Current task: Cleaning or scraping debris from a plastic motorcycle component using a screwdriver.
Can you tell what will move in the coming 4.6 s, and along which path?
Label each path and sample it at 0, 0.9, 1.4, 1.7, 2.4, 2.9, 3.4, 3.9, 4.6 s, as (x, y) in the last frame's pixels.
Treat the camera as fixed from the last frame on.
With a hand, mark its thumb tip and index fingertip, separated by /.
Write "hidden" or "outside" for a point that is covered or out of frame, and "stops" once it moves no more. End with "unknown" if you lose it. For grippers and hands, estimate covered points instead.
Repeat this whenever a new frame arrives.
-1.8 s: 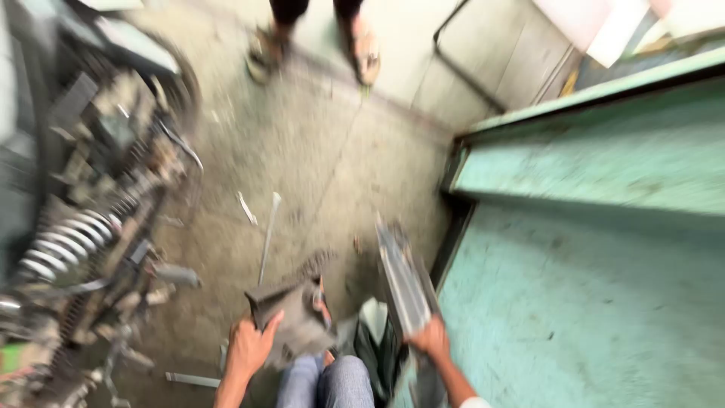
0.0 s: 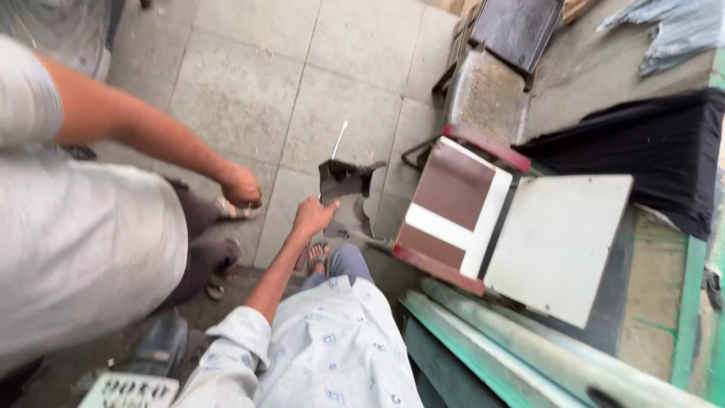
greasy grey plastic sprocket cover: (351, 202) outside outside outside outside outside outside outside outside
long red-handled screwdriver: (336, 153) outside outside outside outside outside outside outside outside
long black chain guard pieces: hidden hidden (377, 128) (388, 81) outside outside outside outside outside
left hand: (338, 204)/(319, 214) outside/(261, 6) outside outside outside outside outside outside outside

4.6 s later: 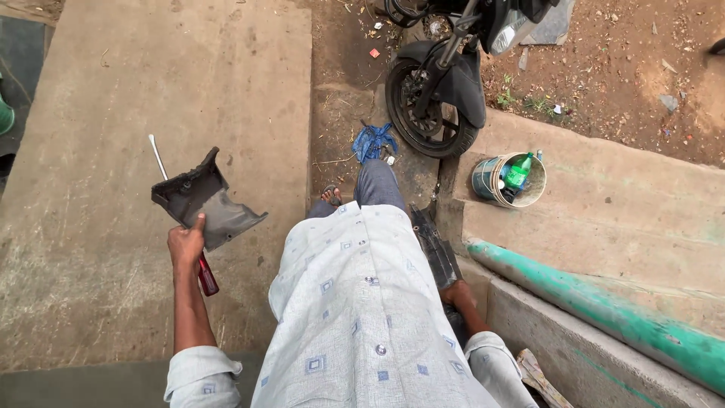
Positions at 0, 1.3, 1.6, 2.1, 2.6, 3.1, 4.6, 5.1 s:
greasy grey plastic sprocket cover: (206, 204) (259, 42) (284, 4) (321, 4) (342, 12) (366, 39) hidden hidden
long red-handled screwdriver: (181, 214) (238, 43) outside outside outside outside hidden hidden
long black chain guard pieces: (438, 263) (416, 155) (403, 157) (362, 174) (312, 198) (340, 224) (463, 310) (457, 308)
left hand: (199, 216)/(194, 235) (254, 49)/(244, 62) (276, 6)/(256, 7) outside (342, 7)/outside (368, 33)/(358, 14) unknown
right hand: (431, 291)/(453, 288) (395, 175)/(412, 191) (377, 169)/(395, 191) (340, 168)/(332, 195) (310, 192)/(287, 205) (342, 243)/(326, 233) (471, 310)/(446, 289) (461, 298)/(442, 291)

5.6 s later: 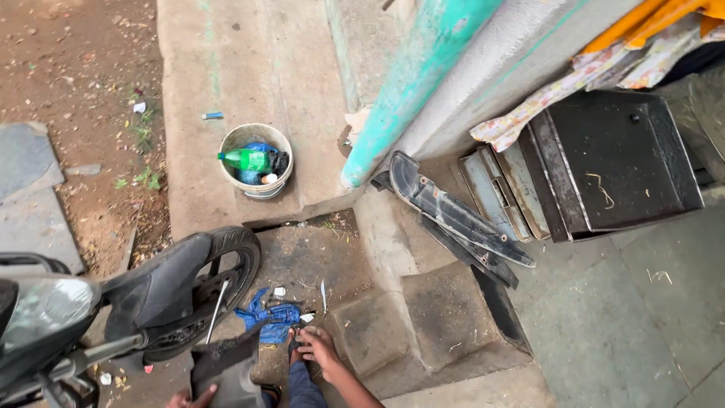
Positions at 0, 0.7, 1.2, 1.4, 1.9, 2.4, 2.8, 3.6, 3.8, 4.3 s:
greasy grey plastic sprocket cover: (229, 368) (238, 321) (210, 356) (209, 364) outside outside outside outside outside outside
long red-handled screwdriver: (212, 329) (197, 318) (269, 299) (249, 305) (207, 333) (172, 361) (163, 394) outside outside outside
left hand: (217, 382)/(197, 390) (217, 336)/(223, 337) (182, 379)/outside (173, 395)/outside outside outside outside outside outside outside
right hand: (303, 329)/(302, 330) (232, 376)/(220, 384) (279, 350)/(277, 344) (270, 352)/(264, 356) (225, 392)/(234, 381) outside/(206, 405) outside outside outside outside

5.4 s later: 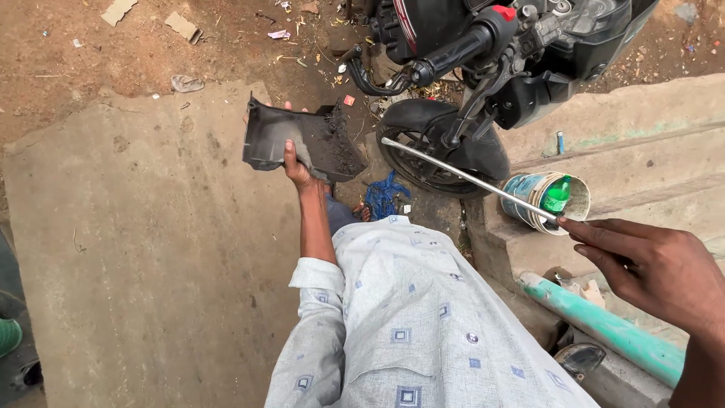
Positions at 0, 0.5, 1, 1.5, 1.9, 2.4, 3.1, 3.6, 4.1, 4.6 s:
greasy grey plastic sprocket cover: (301, 139) (307, 129) (315, 119) (326, 111) (329, 103) (322, 83) (347, 76) (340, 82) (348, 77) (348, 78)
long red-handled screwdriver: (504, 195) (459, 202) (454, 204) (440, 207) (458, 228) (451, 174) (461, 188) (442, 202) (436, 193) (446, 187)
left hand: (294, 141)/(279, 109) (312, 125)/(259, 99) (338, 127)/(266, 81) (346, 117)/(276, 80) (343, 107)/(275, 68) (338, 83)/(270, 49) (367, 101)/(303, 31) (357, 89)/(287, 41) (369, 94)/(304, 39) (369, 90)/(303, 41)
right hand: (578, 254)/(571, 231) (539, 251)/(501, 208) (541, 254)/(496, 213) (509, 279)/(475, 229) (508, 288)/(477, 239) (502, 238)/(487, 208) (530, 251)/(494, 210) (494, 282)/(469, 235) (491, 273)/(469, 230) (492, 261)/(477, 231)

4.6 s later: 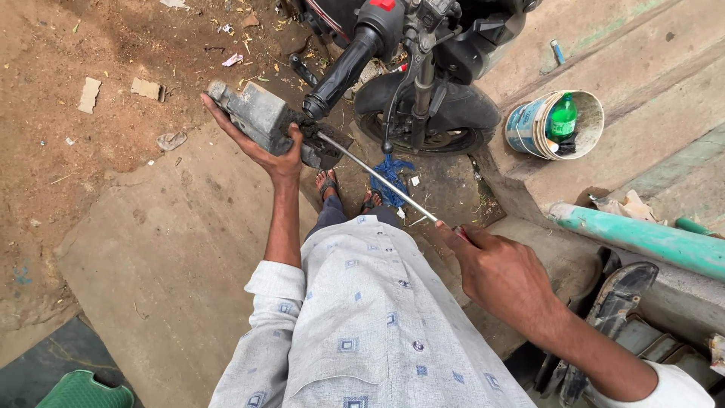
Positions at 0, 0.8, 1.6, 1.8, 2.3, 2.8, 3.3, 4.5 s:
greasy grey plastic sprocket cover: (270, 121) (265, 118) (275, 111) (275, 108) (266, 114) (282, 112) (287, 106) (253, 94)
long red-handled screwdriver: (399, 193) (378, 197) (369, 191) (358, 177) (362, 191) (358, 178) stops
left hand: (295, 122)/(210, 108) (288, 117)/(209, 103) (302, 119)/(222, 92) (303, 117)/(223, 87) (290, 117)/(215, 95) (313, 122)/(233, 92) (322, 112)/(240, 80) (285, 96)/(191, 79)
right hand: (465, 252)/(443, 227) (438, 254)/(409, 222) (409, 251)/(392, 219) (398, 233)/(385, 202) (403, 257)/(389, 222) (396, 233)/(382, 205) stops

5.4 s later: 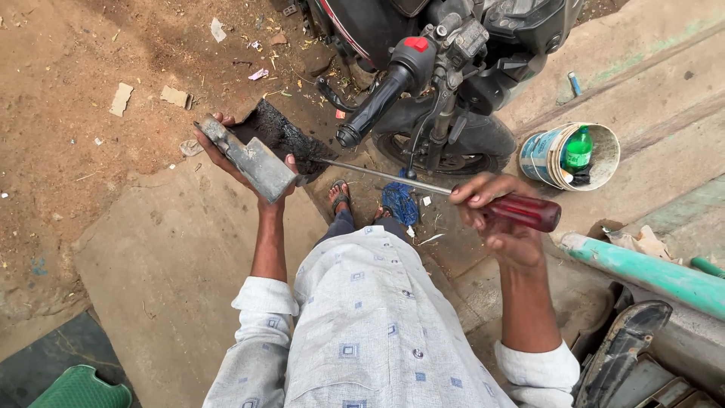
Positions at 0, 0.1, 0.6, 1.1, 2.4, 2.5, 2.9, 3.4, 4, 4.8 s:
greasy grey plastic sprocket cover: (261, 150) (254, 151) (245, 151) (258, 143) (216, 125) (224, 128) (230, 123) (228, 111) (247, 116) (243, 108)
long red-handled screwdriver: (442, 190) (431, 200) (420, 208) (386, 235) (365, 213) (363, 213) (340, 214) (353, 232) (348, 222) (349, 198)
left hand: (292, 161)/(282, 157) (290, 161)/(277, 158) (289, 176)/(282, 163) (301, 159)/(218, 128) (250, 121)/(156, 124) (263, 121)/(162, 120) (264, 116)/(171, 122) (266, 107)/(168, 106) (288, 116)/(188, 112) (275, 107)/(183, 98)
right hand: (488, 239)/(472, 210) (424, 214)/(410, 206) (368, 176)/(352, 174) (325, 193)/(322, 195) (311, 168)/(308, 164) (308, 170)/(306, 169) (312, 167)/(311, 150) (319, 180)/(317, 166) (316, 176)/(316, 162) (317, 148)/(317, 133)

